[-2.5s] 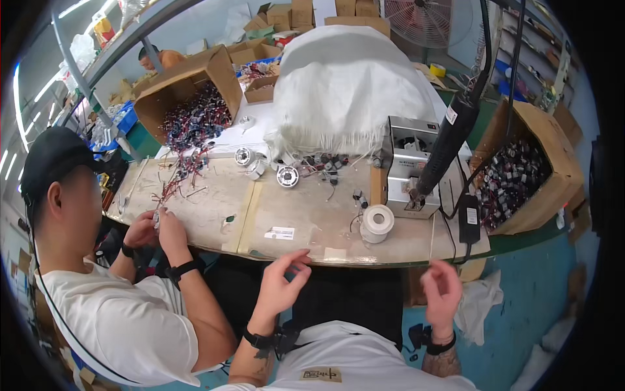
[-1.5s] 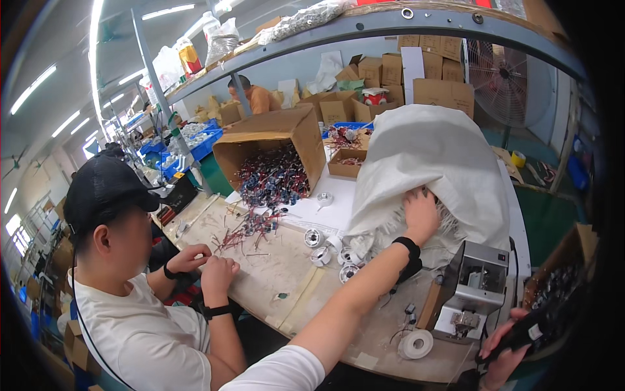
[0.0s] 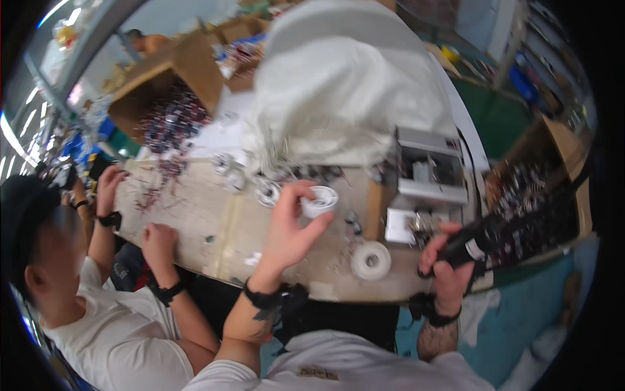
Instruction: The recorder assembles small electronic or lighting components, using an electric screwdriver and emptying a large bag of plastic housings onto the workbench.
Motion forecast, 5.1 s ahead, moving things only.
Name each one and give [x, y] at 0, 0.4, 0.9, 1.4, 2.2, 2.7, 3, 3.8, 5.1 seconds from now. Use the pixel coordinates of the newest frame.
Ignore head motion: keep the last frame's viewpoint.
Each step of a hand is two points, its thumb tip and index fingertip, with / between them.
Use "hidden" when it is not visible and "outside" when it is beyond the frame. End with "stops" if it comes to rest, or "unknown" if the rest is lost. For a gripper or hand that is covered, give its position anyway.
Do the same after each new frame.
black electric screwdriver: [474, 242] [468, 254] [485, 251] [529, 225] [520, 229] [501, 233] [498, 259] [468, 252] [484, 253]
round white plastic housing: [318, 201] [382, 265] [374, 262] [374, 262] [376, 264] [375, 264] [375, 262] [374, 263] [353, 209]
small motor with wires: hidden [356, 220] [355, 220] [371, 234] [376, 262] [375, 263] [377, 262] [378, 263] [352, 207]
left hand: [328, 217]/[313, 199] [375, 285]/[376, 266] [338, 229]/[351, 214] [368, 223]/[370, 220] [376, 257]/[383, 249] [376, 261]/[387, 246] [374, 258]/[383, 239] [378, 263]/[386, 247] [329, 190]/[363, 189]
right hand: [430, 265]/[443, 222] [423, 276]/[438, 234] [425, 268]/[459, 213] [466, 226]/[496, 185] [449, 226]/[478, 193] [433, 242]/[461, 199] [439, 277]/[479, 196] [391, 266]/[420, 218] [417, 267]/[447, 224]

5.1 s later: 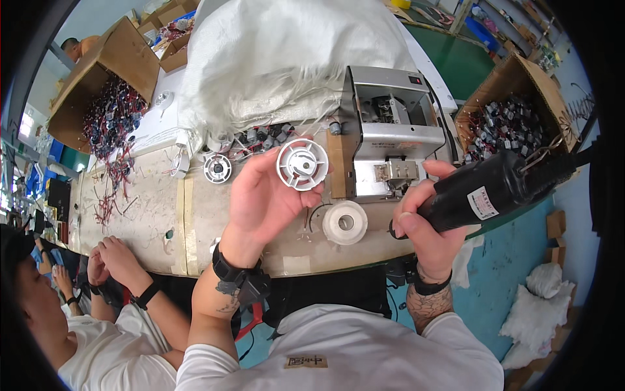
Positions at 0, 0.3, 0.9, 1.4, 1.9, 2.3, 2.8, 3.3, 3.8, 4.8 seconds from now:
black electric screwdriver: [471, 194] [469, 202] [461, 221] [469, 217] [462, 218] [480, 211] [507, 154] [498, 178] [500, 173] [457, 188]
round white plastic housing: [302, 164] [244, 158] [148, 207] stops
round white plastic housing: hidden hidden hidden [299, 122] [346, 222] [346, 222] [346, 222] [349, 224] [345, 222] [342, 223]
small motor with wires: hidden [302, 197] [302, 197] [302, 197] [302, 197] [302, 197] [290, 200] [347, 222] stops
left hand: [273, 149]/[312, 140] [232, 164]/[225, 134] [286, 107]/[284, 100] [325, 140]/[301, 120] [351, 255]/[334, 193] [291, 210]/[302, 183] [299, 205]/[301, 191] [352, 214]/[348, 206] [348, 207]/[339, 199] [349, 219]/[349, 201]
right hand: [395, 221]/[421, 166] [405, 223]/[431, 177] [403, 242]/[422, 201] [411, 235]/[432, 199] [399, 238]/[420, 200] [415, 230]/[441, 185] [431, 164]/[463, 112] [415, 208]/[443, 143] [402, 211]/[434, 117] [358, 223]/[386, 163]

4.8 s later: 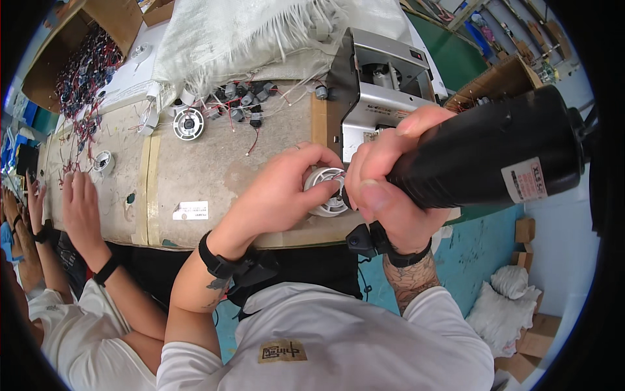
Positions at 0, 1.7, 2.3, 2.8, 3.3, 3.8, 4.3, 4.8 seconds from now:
black electric screwdriver: [478, 154] [468, 148] [532, 163] [537, 140] [506, 118] [509, 125] [501, 150] [497, 164]
round white plastic housing: [327, 191] [130, 120] stops
small motor with wires: hidden [267, 117] [267, 117] [267, 117] [267, 117] [267, 117] [259, 120] [244, 125]
left hand: [334, 188]/[334, 168] [137, 112]/[123, 108] [242, 51]/[229, 38] [229, 60]/[211, 51] [341, 222]/[342, 176] [337, 242]/[317, 181] [240, 137]/[255, 127] [259, 140]/[260, 129]
right hand: [359, 186]/[402, 115] [400, 186]/[431, 103] [483, 197]/[499, 101] [480, 176]/[487, 80] [450, 117]/[466, 69] [448, 117]/[468, 74] [425, 160]/[453, 110] [434, 177]/[460, 121]

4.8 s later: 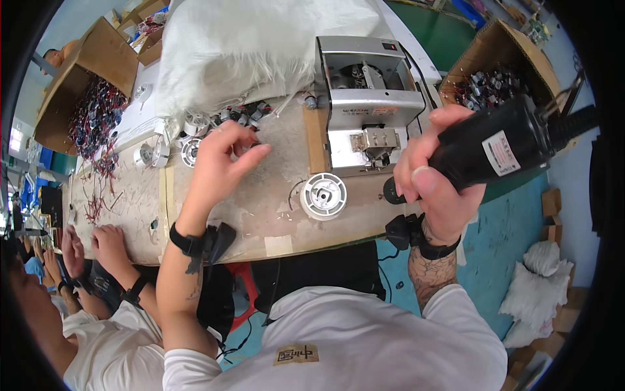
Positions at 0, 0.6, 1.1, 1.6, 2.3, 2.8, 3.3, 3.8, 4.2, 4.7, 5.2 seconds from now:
black electric screwdriver: [480, 146] [490, 140] [502, 133] [429, 125] [422, 139] [471, 153] [365, 122] [435, 123] [445, 164] [452, 184] [447, 163]
round white plastic housing: [324, 195] [325, 195] [321, 197] [320, 196] [317, 198] [298, 174] [290, 158] [186, 127] hidden hidden hidden
small motor with wires: [237, 150] [326, 198] [321, 196] [319, 196] [317, 197] [307, 182] [293, 159] hidden hidden hidden hidden
left hand: [258, 159]/[256, 148] [330, 215]/[325, 190] [326, 193]/[327, 164] [327, 193]/[324, 171] [325, 194]/[326, 172] [284, 187]/[292, 131] [243, 150]/[295, 120] [195, 132]/[174, 112] [222, 102]/[218, 102] [245, 81]/[241, 61] [334, 225]/[334, 176]

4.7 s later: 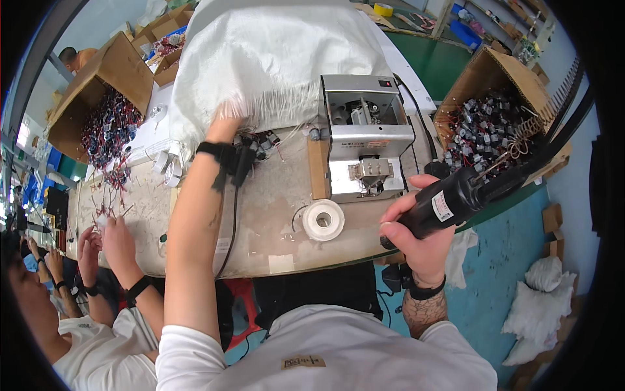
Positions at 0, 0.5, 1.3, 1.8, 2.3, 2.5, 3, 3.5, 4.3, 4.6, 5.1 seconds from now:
black electric screwdriver: [439, 205] [433, 186] [448, 186] [450, 185] [453, 183] [452, 182] [455, 177] [461, 126] [470, 137] [458, 137] [451, 153]
small motor with wires: hidden hidden [316, 162] [299, 175] [275, 194] [262, 204] [235, 227] [263, 225] [329, 217] stops
left hand: [262, 110]/[259, 91] [336, 243]/[337, 199] [298, 162]/[301, 152] [278, 165]/[283, 173] [272, 165]/[283, 178] [264, 183]/[267, 169] [223, 228]/[221, 207] [339, 235]/[321, 189] [330, 207]/[336, 198] stops
right hand: [383, 227]/[411, 175] [374, 214]/[402, 155] [385, 211]/[414, 156] unknown

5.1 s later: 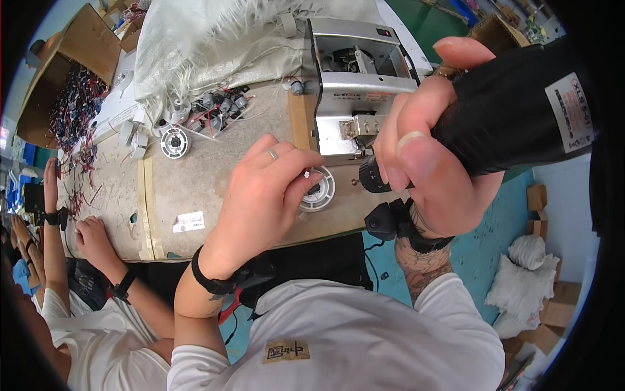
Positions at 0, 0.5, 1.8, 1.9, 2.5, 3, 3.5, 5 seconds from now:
black electric screwdriver: [508, 112] [471, 100] [423, 128] [409, 132] [375, 140] [385, 134] [412, 132] [429, 144]
round white plastic housing: [312, 188] [310, 187] [310, 189] [311, 189] [321, 170] [214, 144] hidden hidden
small motor with wires: [313, 188] [314, 187] [310, 183] [309, 179] [321, 161] hidden hidden hidden
left hand: [314, 177]/[317, 163] [309, 178]/[308, 157] [320, 195]/[301, 139] [310, 186]/[283, 124] [282, 156]/[321, 134] [224, 147]/[204, 123] [136, 128]/[117, 116] unknown
right hand: [420, 140]/[444, 8] [347, 146]/[379, 36] [362, 166]/[387, 94] [351, 169]/[378, 102] [321, 183]/[349, 128] [327, 180]/[361, 106] [366, 153]/[371, 128] [396, 165]/[404, 154]

